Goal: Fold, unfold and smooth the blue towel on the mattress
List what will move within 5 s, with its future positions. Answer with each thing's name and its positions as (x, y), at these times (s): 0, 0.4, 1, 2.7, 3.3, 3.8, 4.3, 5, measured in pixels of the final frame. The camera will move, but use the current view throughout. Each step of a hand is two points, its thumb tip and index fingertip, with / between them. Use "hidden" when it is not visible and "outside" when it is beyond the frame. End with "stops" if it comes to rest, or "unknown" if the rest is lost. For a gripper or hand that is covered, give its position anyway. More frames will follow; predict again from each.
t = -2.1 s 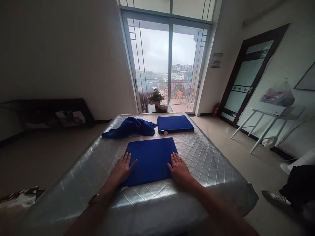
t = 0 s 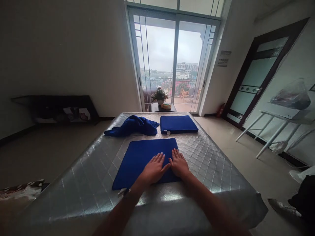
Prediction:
left hand: (168, 164)/(165, 155) (162, 161)/(159, 153) (136, 166)/(133, 156) (137, 155)/(133, 149) (138, 152)/(130, 148) (174, 144)/(172, 140) unknown
right hand: (170, 159)/(172, 150) (170, 159)/(172, 151) (168, 154)/(171, 147) (168, 143)/(171, 138) (168, 144)/(171, 138) (169, 146)/(170, 139) (169, 144)/(171, 139) (167, 151)/(171, 145)

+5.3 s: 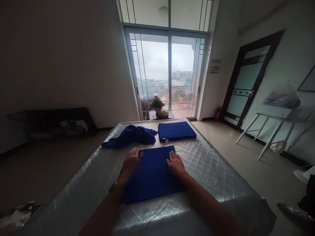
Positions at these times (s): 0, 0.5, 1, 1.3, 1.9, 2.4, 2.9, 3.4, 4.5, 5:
left hand: (143, 153)/(139, 149) (159, 161)/(155, 155) (133, 173)/(129, 164) (133, 173)/(126, 165) (176, 183)/(175, 168) (134, 197)/(131, 182) (135, 196)/(130, 182) (176, 166)/(173, 157) unknown
right hand: (167, 159)/(170, 152) (168, 159)/(171, 152) (168, 162)/(170, 153) (171, 179)/(173, 168) (172, 181)/(172, 169) (173, 180)/(173, 170) (168, 163)/(171, 155) (171, 166)/(171, 157) (168, 156)/(171, 149) (169, 158)/(170, 150)

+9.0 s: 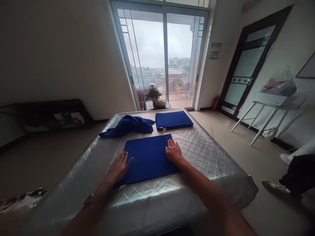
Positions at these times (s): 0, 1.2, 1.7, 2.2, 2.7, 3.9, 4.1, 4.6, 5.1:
right hand: (166, 147)/(168, 140) (167, 164)/(170, 154) (165, 155)/(168, 147) (166, 154)/(168, 146) (166, 153)/(168, 145) (167, 148)/(167, 141) (166, 146)/(168, 140) (165, 143)/(167, 138) (164, 139)/(166, 134)

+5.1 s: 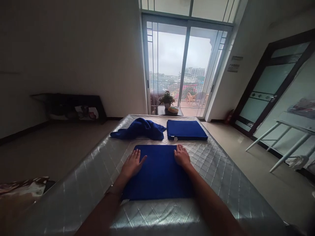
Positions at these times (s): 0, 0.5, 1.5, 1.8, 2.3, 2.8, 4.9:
left hand: (146, 156)/(140, 150) (166, 152)/(161, 146) (147, 149)/(140, 145) (148, 147)/(141, 144) (170, 156)/(167, 150) (141, 160)/(135, 153) unknown
right hand: (175, 150)/(178, 145) (176, 150)/(178, 145) (176, 152)/(178, 146) (176, 156)/(179, 149) (177, 156)/(179, 149) (178, 160)/(180, 151) (177, 167)/(180, 158)

